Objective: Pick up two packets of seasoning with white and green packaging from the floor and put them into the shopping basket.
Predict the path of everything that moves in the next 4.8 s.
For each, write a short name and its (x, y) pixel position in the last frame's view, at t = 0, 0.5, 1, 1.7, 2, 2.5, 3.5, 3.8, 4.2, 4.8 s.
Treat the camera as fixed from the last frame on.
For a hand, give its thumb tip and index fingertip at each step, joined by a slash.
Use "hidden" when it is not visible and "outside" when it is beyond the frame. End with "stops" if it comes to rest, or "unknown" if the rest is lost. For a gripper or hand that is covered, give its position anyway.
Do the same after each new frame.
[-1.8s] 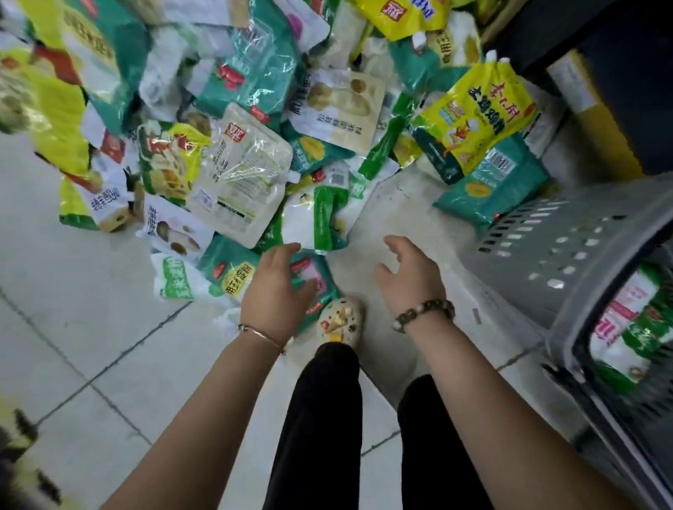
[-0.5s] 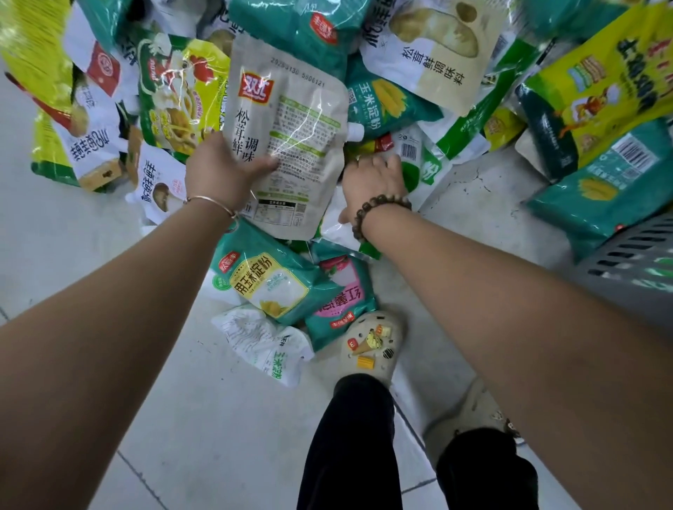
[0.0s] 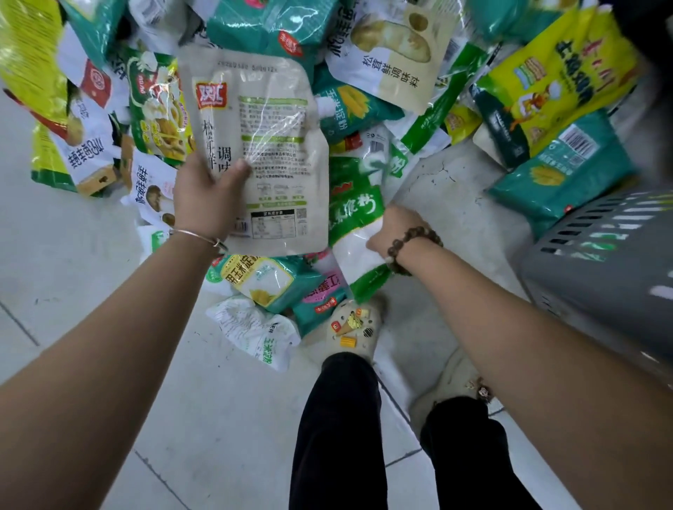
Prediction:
white spouted seasoning pouch with red logo: (258, 152) (379, 226) hidden outside outside outside (666, 232) (643, 243) stops
green and white corn starch packet: (357, 226) (570, 240) hidden outside outside outside outside outside stops
left hand: (244, 161)/(236, 159) (327, 216)/(314, 206) outside outside (651, 253)/(633, 234) (647, 304)/outside (633, 301)/(663, 248) outside outside (277, 372)/(240, 321)
right hand: (369, 232)/(379, 224) (519, 280)/(567, 255) outside outside outside outside outside outside outside (381, 338)/(383, 292)

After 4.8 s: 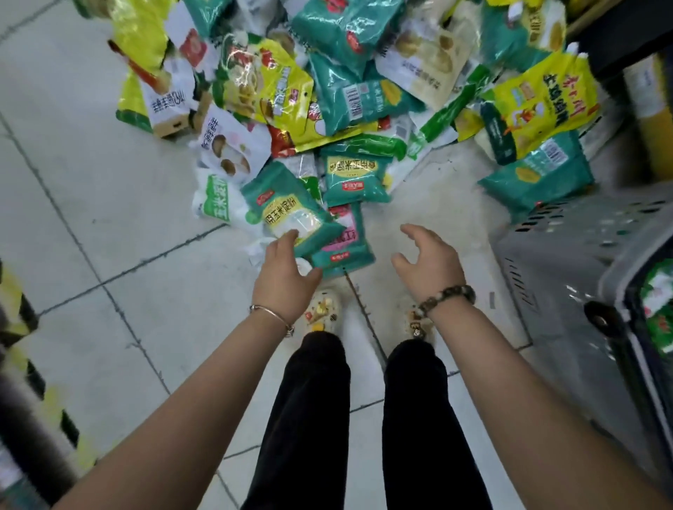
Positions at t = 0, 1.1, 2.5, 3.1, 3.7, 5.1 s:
white corn starch pouch with green lettering: (263, 253) (281, 269) (443, 240) outside (632, 323) (624, 311)
teal corn starch bag with yellow label: (289, 210) (286, 206) (632, 236) outside outside (644, 372)
left hand: (318, 265)/(295, 228) (280, 256)/(268, 264) (441, 195)/(419, 198) outside (635, 302)/(637, 284) (600, 343)/(668, 317)
right hand: (396, 251)/(401, 223) (305, 218)/(323, 196) (602, 274)/(606, 242) outside (667, 404)/(669, 391) (600, 364)/(648, 352)

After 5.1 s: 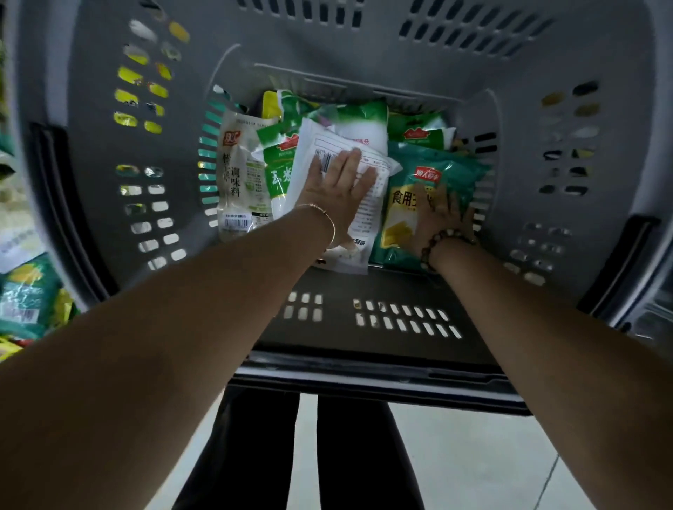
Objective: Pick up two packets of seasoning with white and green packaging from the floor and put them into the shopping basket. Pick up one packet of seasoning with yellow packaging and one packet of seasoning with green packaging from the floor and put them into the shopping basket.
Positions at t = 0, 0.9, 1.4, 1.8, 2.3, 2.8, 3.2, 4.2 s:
white corn starch pouch with green lettering: (339, 197) (303, 199) stops
teal corn starch bag with yellow label: (423, 208) (435, 215) stops
yellow chicken bouillon pouch: (114, 123) (114, 123) (114, 123) (114, 123) (127, 123) (117, 148) (100, 157) outside
teal corn starch bag with barcode: hidden (190, 152) (190, 152) (190, 152) (209, 145) (206, 152) (184, 161) outside
left hand: (358, 239)/(369, 159) outside (59, 286)/(31, 260) (126, 198)/(106, 176) (129, 153)/(90, 138) (109, 171)/(102, 167) (94, 184)/(93, 169) outside
right hand: (394, 239)/(418, 180) outside (105, 249)/(122, 223) (191, 197)/(214, 188) (207, 140)/(240, 147) (205, 149)/(242, 159) (191, 163)/(205, 168) outside

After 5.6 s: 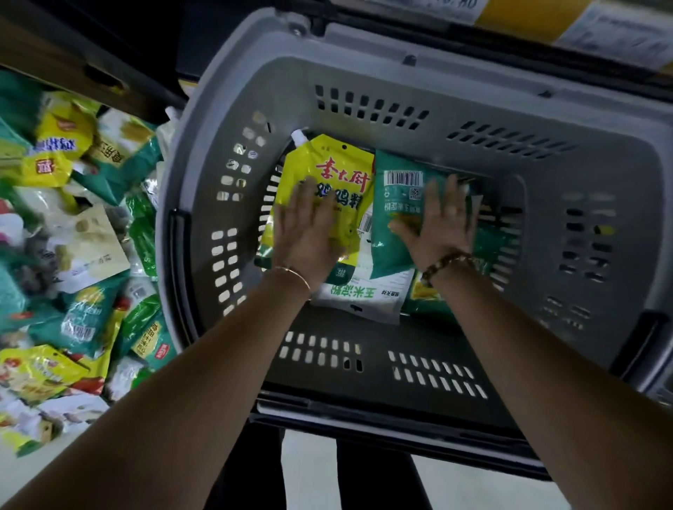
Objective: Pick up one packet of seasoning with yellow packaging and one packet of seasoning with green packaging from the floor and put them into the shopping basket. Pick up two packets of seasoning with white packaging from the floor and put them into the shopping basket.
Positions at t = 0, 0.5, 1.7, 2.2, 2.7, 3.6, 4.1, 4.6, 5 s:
teal corn starch bag with barcode: (419, 216) (397, 215) (377, 221) stops
cream and brown seasoning pouch: hidden hidden (153, 211) (153, 211) (153, 211) (154, 217) (40, 254) outside outside
white spouted seasoning pouch with red logo: (169, 166) (169, 166) (169, 166) (169, 166) (195, 151) (224, 176) (126, 213) outside (452, 296)
left hand: (341, 242)/(327, 185) (340, 243)/(332, 190) (27, 318)/outside (97, 305)/(80, 275) (195, 238)/(193, 236) (201, 219)/(199, 216) (104, 246)/(103, 248) outside (58, 272)/(79, 288)
right hand: (391, 219)/(433, 176) (344, 235)/(369, 189) (55, 285)/(63, 213) (144, 253)/(152, 227) (204, 166)/(208, 144) (210, 180)/(224, 149) (137, 194)/(135, 190) outside (453, 251)/(487, 232)

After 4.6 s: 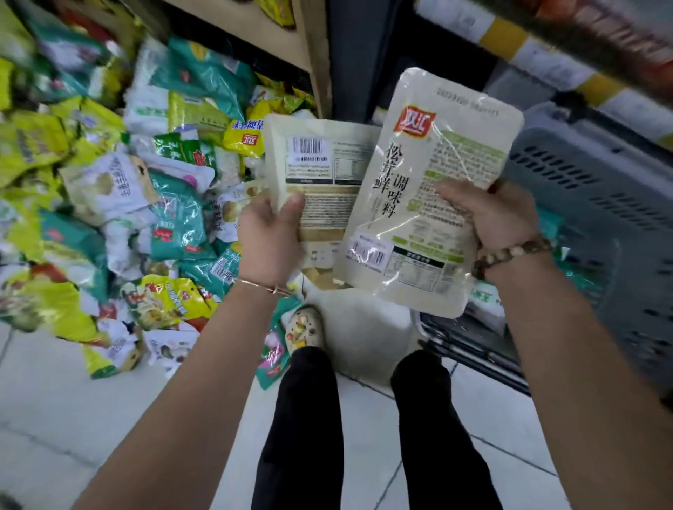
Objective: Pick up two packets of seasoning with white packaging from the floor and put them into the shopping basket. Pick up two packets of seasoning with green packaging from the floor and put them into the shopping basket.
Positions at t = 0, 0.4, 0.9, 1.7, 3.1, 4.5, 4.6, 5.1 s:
cream and brown seasoning pouch: (319, 198) (528, 236) (534, 251) (526, 248) (532, 257) stops
white spouted seasoning pouch with red logo: (426, 195) (666, 279) (591, 283) (565, 270) (561, 322) stops
green and white corn starch packet with barcode: (231, 334) (231, 334) (231, 334) (231, 334) (231, 334) (237, 335) (238, 335) (254, 327)
teal corn starch bag with yellow label: (261, 302) (261, 302) (261, 302) (261, 302) (261, 302) (265, 305) (266, 304) (289, 311)
left hand: (299, 192)/(301, 201) (462, 216)/(463, 228) (510, 232)/(497, 231) (526, 281)/(541, 234) (382, 265)/(369, 224) (258, 340)/(226, 354) (247, 337)/(223, 355) (228, 324)/(239, 323)
right hand: (432, 184)/(443, 179) (663, 259)/outside (590, 267)/(595, 265) (536, 273)/(553, 254) (435, 256)/(450, 219) (260, 294)/(286, 282) (259, 290)/(286, 279) (293, 305)/(289, 300)

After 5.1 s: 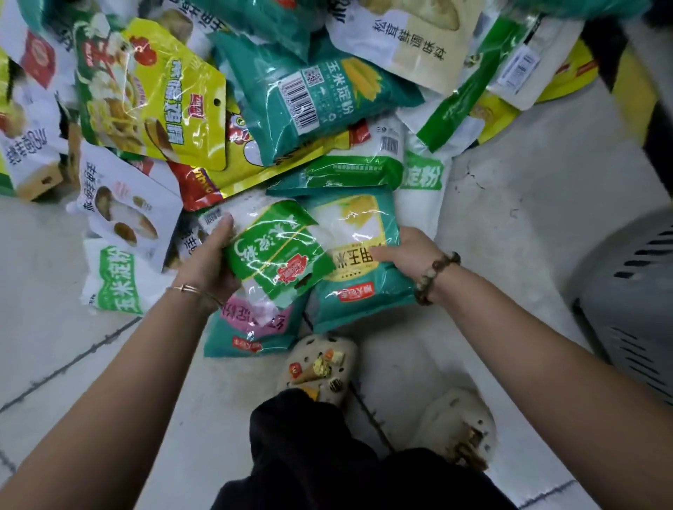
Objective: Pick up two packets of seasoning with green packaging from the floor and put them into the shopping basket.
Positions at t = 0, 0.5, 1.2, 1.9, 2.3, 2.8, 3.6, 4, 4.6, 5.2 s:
green and white corn starch packet with barcode: (271, 252) (355, 291) hidden hidden outside outside outside outside outside outside
teal corn starch bag with yellow label: (355, 258) (484, 277) hidden hidden outside outside outside outside outside outside
left hand: (237, 219)/(256, 228) (342, 272)/(337, 279) unknown
right hand: (367, 252)/(363, 240) (494, 279)/(502, 267) unknown

